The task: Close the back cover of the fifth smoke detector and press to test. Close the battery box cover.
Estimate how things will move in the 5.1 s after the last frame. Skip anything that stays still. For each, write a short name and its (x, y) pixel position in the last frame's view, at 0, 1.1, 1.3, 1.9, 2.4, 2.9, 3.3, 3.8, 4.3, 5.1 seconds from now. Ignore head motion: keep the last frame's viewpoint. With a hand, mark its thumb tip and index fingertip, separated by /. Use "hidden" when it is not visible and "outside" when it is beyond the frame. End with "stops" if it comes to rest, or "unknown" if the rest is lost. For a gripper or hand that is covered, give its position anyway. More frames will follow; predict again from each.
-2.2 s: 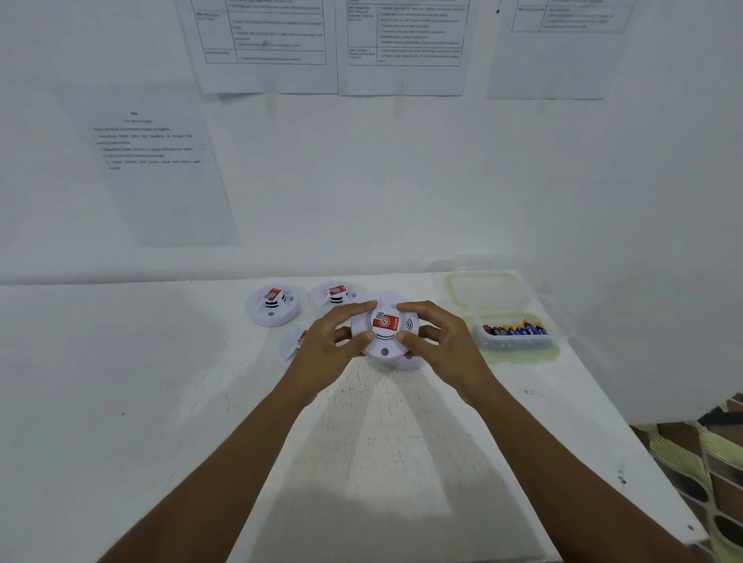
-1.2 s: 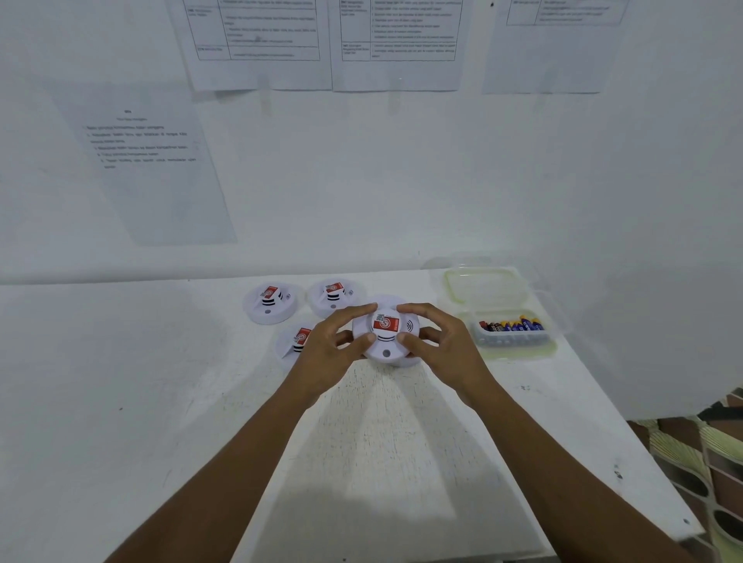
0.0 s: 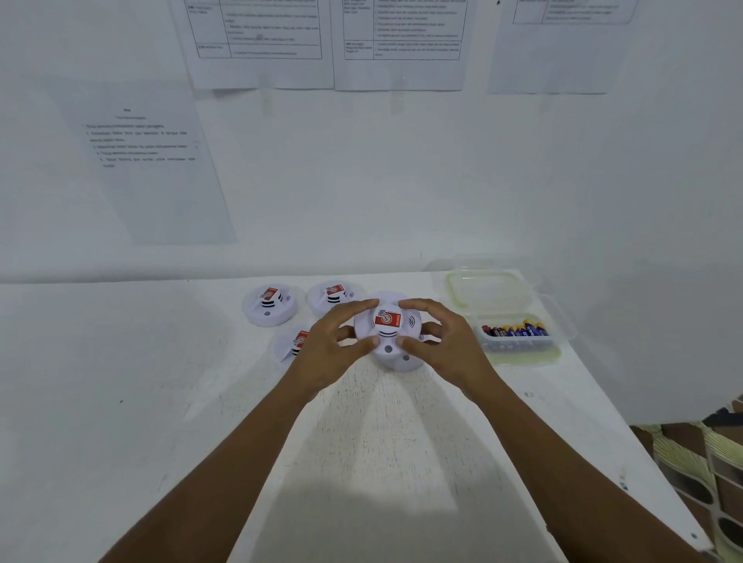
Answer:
white round smoke detector: (388, 326) (395, 291) stops
clear box of batteries: (514, 334) (514, 334) (514, 334) (514, 334) (511, 327) (486, 328) (499, 339) (516, 344) stops
clear green-rimmed lid: (519, 349) (519, 349) (519, 349) (519, 349) (519, 349) (511, 339) (629, 290) (534, 298) (512, 300) (505, 326)
left hand: (381, 335)/(376, 300) (387, 293)/(384, 275) (385, 293)/(383, 277) (415, 298)/(415, 277) (516, 347)/(483, 288) (492, 350)/(446, 284) (498, 362)/(459, 301) (467, 309)/(455, 285) (443, 295)/(449, 280) (463, 330)/(447, 306)
right hand: (397, 339)/(400, 306) (404, 295)/(401, 279) (404, 295)/(403, 281) (459, 276)/(453, 268) (570, 319)/(558, 305) (546, 337)/(555, 314) (660, 272)/(678, 244) (574, 291)/(583, 270) (578, 306)/(570, 283) (551, 325)/(555, 313)

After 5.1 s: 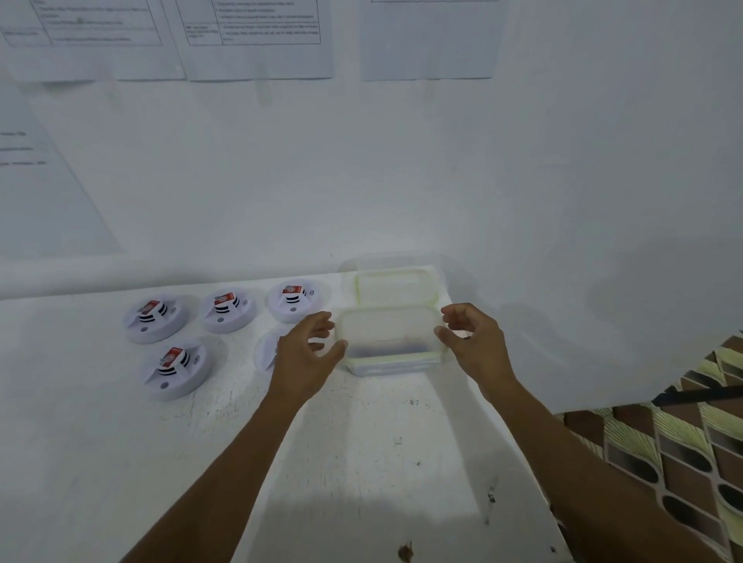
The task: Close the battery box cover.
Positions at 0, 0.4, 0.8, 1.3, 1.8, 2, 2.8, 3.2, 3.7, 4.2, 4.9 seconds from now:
clear box of batteries: (392, 354) (392, 354) (392, 354) (392, 354) (395, 349) (413, 344) stops
clear green-rimmed lid: (390, 332) (392, 333) (393, 334) (395, 334) (395, 334) (412, 329) stops
empty clear plastic box: (396, 281) (396, 281) (396, 281) (396, 281) (396, 281) (396, 281) (395, 279) (364, 270) (386, 283) stops
clear green-rimmed lid: (396, 288) (396, 288) (396, 288) (396, 288) (396, 288) (396, 288) (396, 288) (404, 289) (472, 237) (388, 250) (387, 276)
left hand: (343, 339)/(329, 314) (342, 337)/(333, 318) (380, 366)/(361, 312) (382, 340)/(366, 315) (359, 318)/(361, 314) (382, 314)/(381, 306) (394, 290)/(364, 247) (361, 285)/(326, 241) (382, 299)/(346, 254) (335, 256)/(327, 236) (350, 283)/(336, 262)
right hand: (437, 328)/(442, 315) (441, 328)/(445, 319) (413, 367)/(420, 303) (411, 333)/(418, 300) (413, 322)/(414, 304) (430, 318)/(431, 299) (455, 264)/(447, 262) (437, 289)/(448, 277) (511, 232)/(531, 213) (439, 246)/(447, 228) (426, 275)/(431, 252)

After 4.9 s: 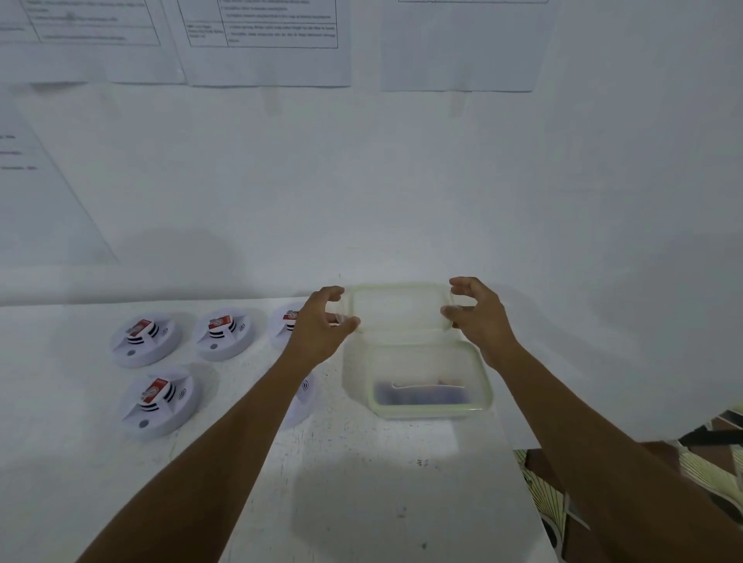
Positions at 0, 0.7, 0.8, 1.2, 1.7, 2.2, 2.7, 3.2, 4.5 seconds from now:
clear box of batteries: (424, 387) (424, 387) (424, 387) (424, 387) (424, 387) (424, 387) (424, 387) (424, 387) (418, 367)
clear green-rimmed lid: (427, 375) (427, 375) (427, 375) (427, 375) (427, 375) (427, 375) (427, 375) (427, 375) (418, 351)
empty clear plastic box: (399, 319) (399, 319) (399, 319) (399, 319) (399, 319) (399, 319) (399, 319) (410, 312) (410, 307)
clear green-rimmed lid: (399, 308) (403, 299) (402, 298) (404, 296) (403, 297) (402, 295) (405, 299) stops
left hand: (357, 315)/(343, 288) (362, 303)/(354, 288) (360, 303)/(354, 288) (391, 322)/(369, 280) (391, 324)/(371, 285) (397, 296)/(383, 278) (390, 294)/(369, 270) (372, 301)/(364, 288) (386, 351)/(379, 326)
right hand: (443, 309)/(449, 283) (446, 297)/(450, 281) (446, 298)/(449, 279) (424, 328)/(428, 275) (423, 327)/(429, 268) (408, 292)/(418, 271) (421, 289)/(432, 265) (441, 304)/(443, 286) (452, 349)/(451, 330)

